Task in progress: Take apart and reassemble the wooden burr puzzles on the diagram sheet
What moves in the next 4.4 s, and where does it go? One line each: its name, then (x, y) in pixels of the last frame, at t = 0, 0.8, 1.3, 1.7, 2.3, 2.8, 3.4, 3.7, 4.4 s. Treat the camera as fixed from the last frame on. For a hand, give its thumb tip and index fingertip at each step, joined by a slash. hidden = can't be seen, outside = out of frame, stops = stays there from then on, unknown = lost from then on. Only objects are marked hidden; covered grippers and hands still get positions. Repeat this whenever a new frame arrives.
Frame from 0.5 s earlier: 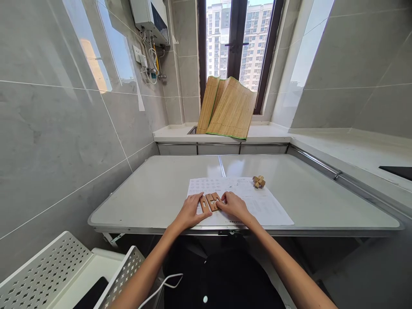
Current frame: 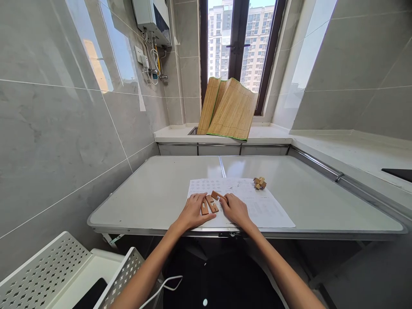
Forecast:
brown notched wooden puzzle piece: (204, 208) (202, 204) (205, 209) (204, 208) (198, 201) (197, 196) (187, 193) stops
brown notched wooden puzzle piece: (212, 204) (209, 198) (212, 206) (212, 206) (212, 206) (206, 202) (195, 199) stops
brown notched wooden puzzle piece: (217, 197) (219, 190) (219, 191) (222, 196) (221, 196) (225, 199) stops
left hand: (215, 216)/(210, 194) (213, 209)/(207, 187) (216, 218)/(213, 196) (217, 218)/(210, 194) (197, 210)/(198, 202) (194, 197)/(195, 203) (189, 200)/(192, 198) (189, 201)/(193, 193) (188, 203)/(193, 190)
right hand: (222, 199)/(223, 204) (226, 193)/(223, 195) (226, 195)/(223, 197) (227, 197)/(227, 201) (222, 201)/(220, 200) (212, 205)/(214, 207) (200, 200)/(199, 206) stops

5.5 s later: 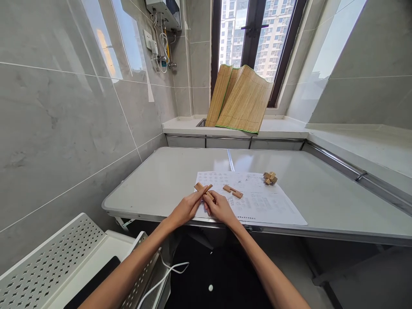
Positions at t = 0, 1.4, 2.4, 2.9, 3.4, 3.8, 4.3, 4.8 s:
left hand: (201, 199)/(208, 184) (200, 199)/(209, 185) (197, 188)/(200, 192) stops
right hand: (204, 195)/(206, 203) (203, 196)/(202, 199) (202, 198)/(200, 199) (201, 199)/(200, 201) (200, 200)/(199, 203) (219, 187)/(219, 190) (235, 193)/(238, 195) (235, 179)/(230, 185)

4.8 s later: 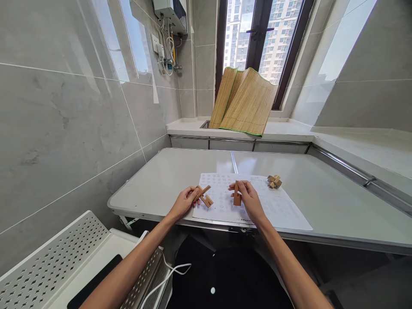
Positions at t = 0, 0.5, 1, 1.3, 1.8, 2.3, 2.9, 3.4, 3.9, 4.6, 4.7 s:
brown notched wooden puzzle piece: (202, 193) (203, 193) hidden hidden hidden hidden (192, 208) (252, 189) (280, 190) (279, 186) (279, 186)
brown notched wooden puzzle piece: (207, 201) (202, 202) (192, 206) (190, 209) (189, 208) (189, 211) (191, 218) hidden hidden hidden hidden
brown notched wooden puzzle piece: (237, 194) (227, 185) (199, 193) (197, 197) (196, 196) (190, 200) (190, 207) hidden hidden hidden hidden
left hand: (200, 189)/(202, 194) (199, 188)/(199, 194) (197, 190)/(200, 195) (198, 193)/(198, 198) (195, 191)/(198, 197) (197, 191)/(198, 201) (200, 194)/(204, 202) (186, 181)/(187, 188) (195, 191)/(194, 197) stops
right hand: (240, 181)/(234, 186) (225, 185)/(221, 183) (201, 192)/(194, 189) (199, 194)/(193, 195) (205, 197)/(200, 193) (198, 204)/(198, 203) (198, 213)/(197, 218) (257, 192)/(255, 200) (285, 189)/(283, 198) (277, 196)/(273, 193) (278, 196)/(274, 192)

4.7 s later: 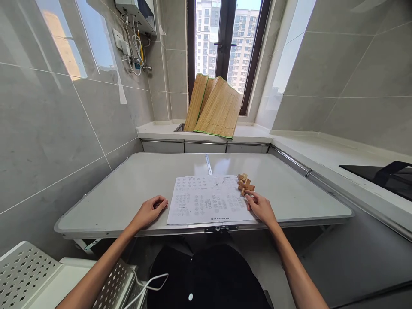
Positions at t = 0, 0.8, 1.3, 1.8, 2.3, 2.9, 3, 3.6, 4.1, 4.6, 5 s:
light wooden burr puzzle: (242, 178) (242, 178) (242, 178) (242, 178) (242, 179) (202, 186) (191, 193) (188, 194) (190, 196) (192, 197) (188, 200)
left hand: (169, 201)/(168, 207) (169, 200)/(166, 207) (168, 200)/(167, 206) (161, 203)/(148, 206) (160, 207)/(149, 207) (171, 200)/(162, 206) (184, 203)/(181, 198) (197, 203)/(192, 186) (196, 208)/(197, 191) (199, 207)/(196, 194) (195, 208)/(192, 197)
right hand: (246, 195)/(244, 192) (247, 195)/(244, 197) (247, 195)/(244, 198) (245, 193)/(243, 196) (242, 171)/(245, 168) (201, 181)/(200, 180) (192, 187)/(190, 185) (198, 191)/(196, 190) (199, 201)/(195, 207) (197, 203)/(199, 199) (195, 203)/(196, 200)

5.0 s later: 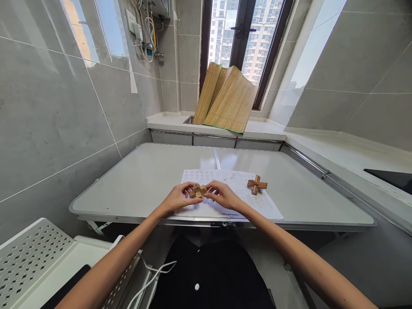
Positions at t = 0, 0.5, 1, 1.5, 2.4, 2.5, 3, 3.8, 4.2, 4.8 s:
brown notched wooden puzzle piece: (257, 185) (257, 185) (257, 185) (257, 185) (257, 185) (257, 185) (257, 185) (257, 185) (256, 183) (232, 183)
light wooden burr puzzle: (197, 191) (198, 183) (199, 182) (194, 185) (194, 188) (195, 187) (191, 174) (187, 174) stops
left hand: (203, 200)/(200, 189) (205, 200)/(201, 189) (200, 190)/(197, 181) (191, 182)/(192, 183) (198, 197)/(193, 182) (202, 196)/(198, 180) (199, 179)/(196, 170) (214, 204)/(214, 192) (205, 199)/(207, 196) (207, 200)/(208, 198)
right hand: (203, 195)/(204, 192) (202, 185)/(201, 181) (205, 184)/(205, 183) (197, 197)/(195, 195) (203, 183)/(202, 187) (208, 183)/(207, 186) (225, 187)/(224, 194) (237, 177)/(235, 182) (250, 173)/(244, 179) (226, 186)/(225, 192)

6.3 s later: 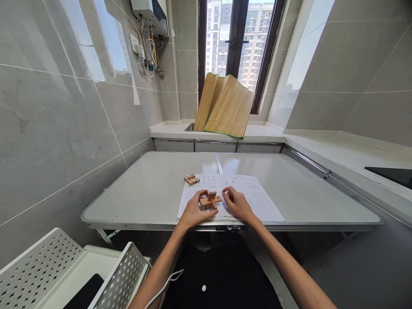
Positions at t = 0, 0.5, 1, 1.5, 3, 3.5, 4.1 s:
brown notched wooden puzzle piece: (210, 201) (207, 202) (208, 203) (208, 197) (199, 196) stops
brown notched wooden puzzle piece: hidden hidden hidden (217, 206) (221, 199) (219, 199) (217, 204)
left hand: (217, 211)/(209, 193) (218, 213)/(210, 194) (219, 214)/(212, 194) (215, 202)/(214, 194) (206, 195)/(205, 200) stops
right hand: (224, 194)/(223, 195) (218, 200)/(216, 198) (218, 204)/(215, 199) (218, 202)/(216, 193) (218, 208)/(219, 190) (217, 208)/(217, 190) (214, 216)/(217, 184)

